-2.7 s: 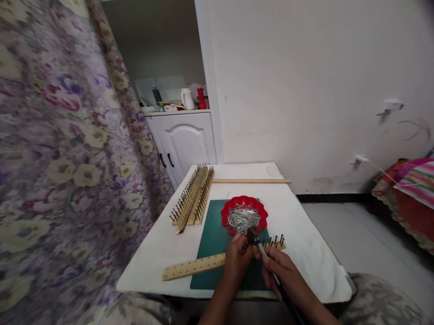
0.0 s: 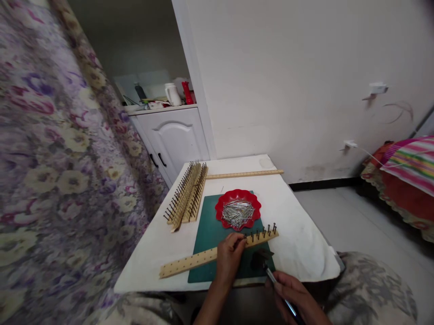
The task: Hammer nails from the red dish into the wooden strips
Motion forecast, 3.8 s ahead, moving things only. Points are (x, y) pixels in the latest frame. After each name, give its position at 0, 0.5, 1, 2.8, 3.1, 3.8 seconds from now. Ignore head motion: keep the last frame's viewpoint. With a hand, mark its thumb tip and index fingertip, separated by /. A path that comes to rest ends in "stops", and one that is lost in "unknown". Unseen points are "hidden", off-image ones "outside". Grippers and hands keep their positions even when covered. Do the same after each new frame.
claw hammer with metal shaft: (271, 275) (271, 274) (265, 253) hidden hidden (265, 277)
steel nail: hidden hidden hidden hidden (230, 207) (238, 240)
left hand: (244, 239)/(247, 241) (245, 241)/(249, 244) (245, 242)/(249, 245) (232, 216)/(233, 218) (229, 212)/(232, 213) (234, 242)/(237, 247)
right hand: (273, 279)/(268, 287) (272, 279)/(268, 287) (263, 254)/(258, 257) unknown

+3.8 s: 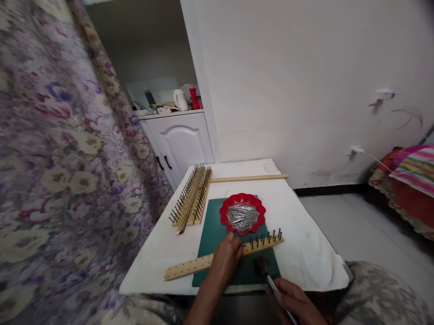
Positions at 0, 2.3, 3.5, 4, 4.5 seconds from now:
left hand: (239, 246)/(242, 251) (239, 241)/(241, 243) (239, 219)/(239, 220) (236, 218)/(237, 219) (236, 216)/(237, 219)

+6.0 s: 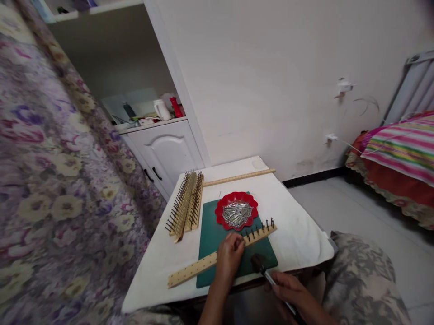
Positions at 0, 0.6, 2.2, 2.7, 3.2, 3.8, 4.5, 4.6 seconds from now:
claw hammer with metal shaft: (269, 278) (258, 248) hidden hidden (263, 271) stops
steel nail: hidden hidden hidden hidden (224, 229) (235, 243) (238, 240) (239, 240)
left hand: (242, 243)/(244, 244) (243, 242)/(244, 248) (229, 219)/(232, 220) (230, 218)/(232, 218) (222, 232)/(228, 230) (230, 246)/(235, 249) (235, 242)/(238, 243) (236, 241)/(238, 244)
right hand: (271, 284)/(268, 292) (256, 248)/(253, 253) unknown

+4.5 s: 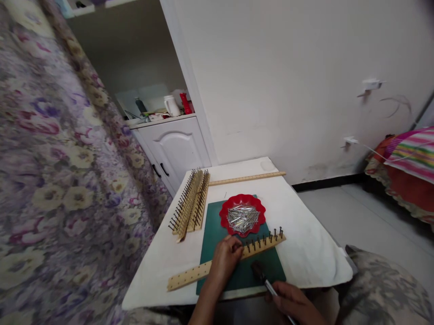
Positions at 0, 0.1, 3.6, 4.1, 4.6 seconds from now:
left hand: (240, 248)/(243, 250) (241, 248)/(243, 251) (232, 211)/(234, 214) (230, 211)/(233, 213) (224, 260)/(227, 261)

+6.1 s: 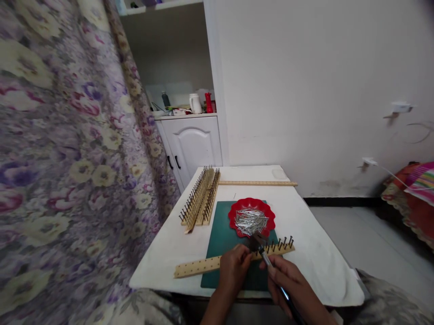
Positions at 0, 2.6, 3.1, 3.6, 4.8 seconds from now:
claw hammer with metal shaft: (267, 261) hidden hidden (281, 291) hidden
steel nail: hidden hidden (229, 234) (245, 250) (249, 248)
left hand: (248, 255)/(249, 260) (240, 213)/(241, 217) (225, 235)/(226, 237) (240, 247)/(245, 249) (247, 247)/(247, 251)

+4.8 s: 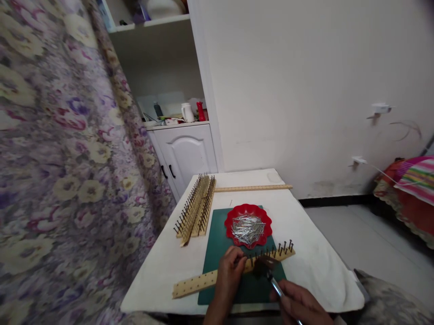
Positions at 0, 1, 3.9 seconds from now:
left hand: (244, 257)/(245, 262) (243, 260)/(245, 264) (248, 235)/(248, 236)

